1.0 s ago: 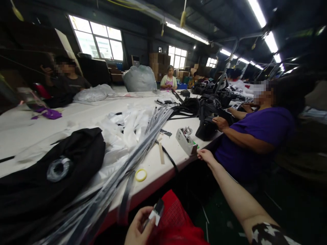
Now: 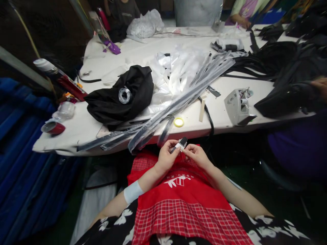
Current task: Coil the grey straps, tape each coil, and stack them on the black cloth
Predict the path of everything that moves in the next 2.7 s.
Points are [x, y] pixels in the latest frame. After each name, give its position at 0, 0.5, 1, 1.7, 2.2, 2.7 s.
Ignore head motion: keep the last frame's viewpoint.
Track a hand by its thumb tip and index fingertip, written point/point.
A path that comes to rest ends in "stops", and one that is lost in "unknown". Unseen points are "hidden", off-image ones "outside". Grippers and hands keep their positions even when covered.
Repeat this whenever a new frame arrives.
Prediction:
grey strap in clear plastic sleeve: [179, 146] [178, 147] [120, 98] [124, 105] stops
grey strap in clear plastic sleeve: hidden hidden hidden [170, 108] [264, 165] [227, 173]
left hand: [181, 148]/[178, 144] [178, 146]/[176, 145] [132, 106]/[131, 103] [162, 114]/[159, 113] [181, 185]/[179, 176] [185, 169]/[176, 175]
right hand: [182, 150]/[187, 154] [178, 151]/[177, 152] [180, 145]/[181, 151] [198, 143]/[198, 148] unknown

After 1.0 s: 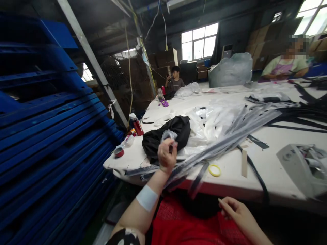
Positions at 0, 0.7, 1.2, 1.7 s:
grey strap in clear plastic sleeve: hidden [206, 151] outside outside
left hand: [176, 146]/[175, 143] [197, 156]/[195, 155] outside [228, 239]/outside
right hand: [218, 199]/[220, 209] [245, 205]/[245, 214] unknown

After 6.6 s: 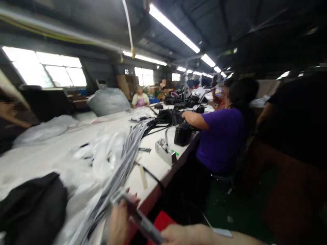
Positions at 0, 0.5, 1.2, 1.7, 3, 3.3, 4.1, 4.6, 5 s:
grey strap in clear plastic sleeve: [141, 219] [164, 237] outside outside outside outside outside outside outside
beige paper strip: [144, 178] [144, 178] [144, 178] [144, 178] outside outside outside outside outside
left hand: [138, 199]/[141, 203] [158, 232]/outside [148, 230]/[150, 222] outside outside outside outside outside outside
right hand: [157, 235]/outside [167, 230]/[173, 236] outside outside outside outside outside outside [141, 244]/outside

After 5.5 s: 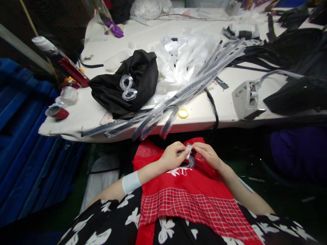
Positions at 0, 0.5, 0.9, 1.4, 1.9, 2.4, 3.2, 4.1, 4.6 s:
grey strap in clear plastic sleeve: [188, 159] [188, 160] [184, 155] [185, 152] [187, 150] [183, 130] [181, 131] [174, 124] [129, 82]
beige paper strip: [189, 150] [189, 154] [190, 151] [191, 151] [192, 150] [188, 130] [181, 130] [170, 125] hidden
left hand: [189, 151]/[189, 154] [193, 156]/[187, 150] [190, 147]/[190, 144] [191, 148]/[189, 144] [192, 147]/[190, 144] [189, 132]/[183, 127] [184, 130]/[181, 128] [163, 119]/[169, 120] [150, 90]/[150, 91]
right hand: [193, 148]/[192, 155] [190, 154]/[190, 156] [195, 160]/[187, 148] [266, 105]/[260, 105] [263, 112]/[257, 115] [246, 119]/[246, 122] [184, 134]/[184, 141] [179, 132]/[176, 134] [186, 142]/[184, 144]

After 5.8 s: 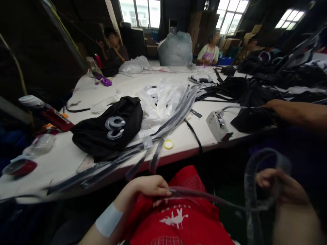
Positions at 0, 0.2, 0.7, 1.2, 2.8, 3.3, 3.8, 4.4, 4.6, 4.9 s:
grey strap in clear plastic sleeve: [225, 201] [195, 181] [193, 184] [184, 197] [206, 163] [200, 168] [194, 172] [191, 168] [189, 164] [175, 159]
left hand: [174, 194]/[166, 207] [186, 194]/[181, 198] [170, 197]/[164, 203] [178, 193]/[174, 206] unknown
right hand: [266, 167]/[251, 178] [220, 168]/[220, 172] [211, 177]/[214, 182] [190, 194]/[197, 199] [213, 173]/[208, 171] unknown

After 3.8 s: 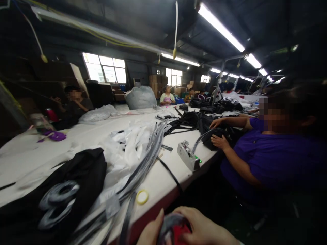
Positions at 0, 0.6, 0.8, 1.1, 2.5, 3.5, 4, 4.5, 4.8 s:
grey strap in clear plastic sleeve: [174, 226] [169, 222] [167, 217] [150, 218] [167, 239] outside outside outside outside
left hand: [160, 203]/[170, 231] [171, 228]/[163, 235] [158, 209]/[164, 242] [139, 198]/[149, 217] [154, 218]/[161, 221] outside outside outside outside
right hand: [183, 234]/[174, 217] [187, 226]/[188, 233] [182, 213]/[182, 217] [178, 222]/[177, 219] outside/[163, 242] outside [163, 155]/[160, 154] [161, 158]/[162, 158] [172, 152]/[173, 153]

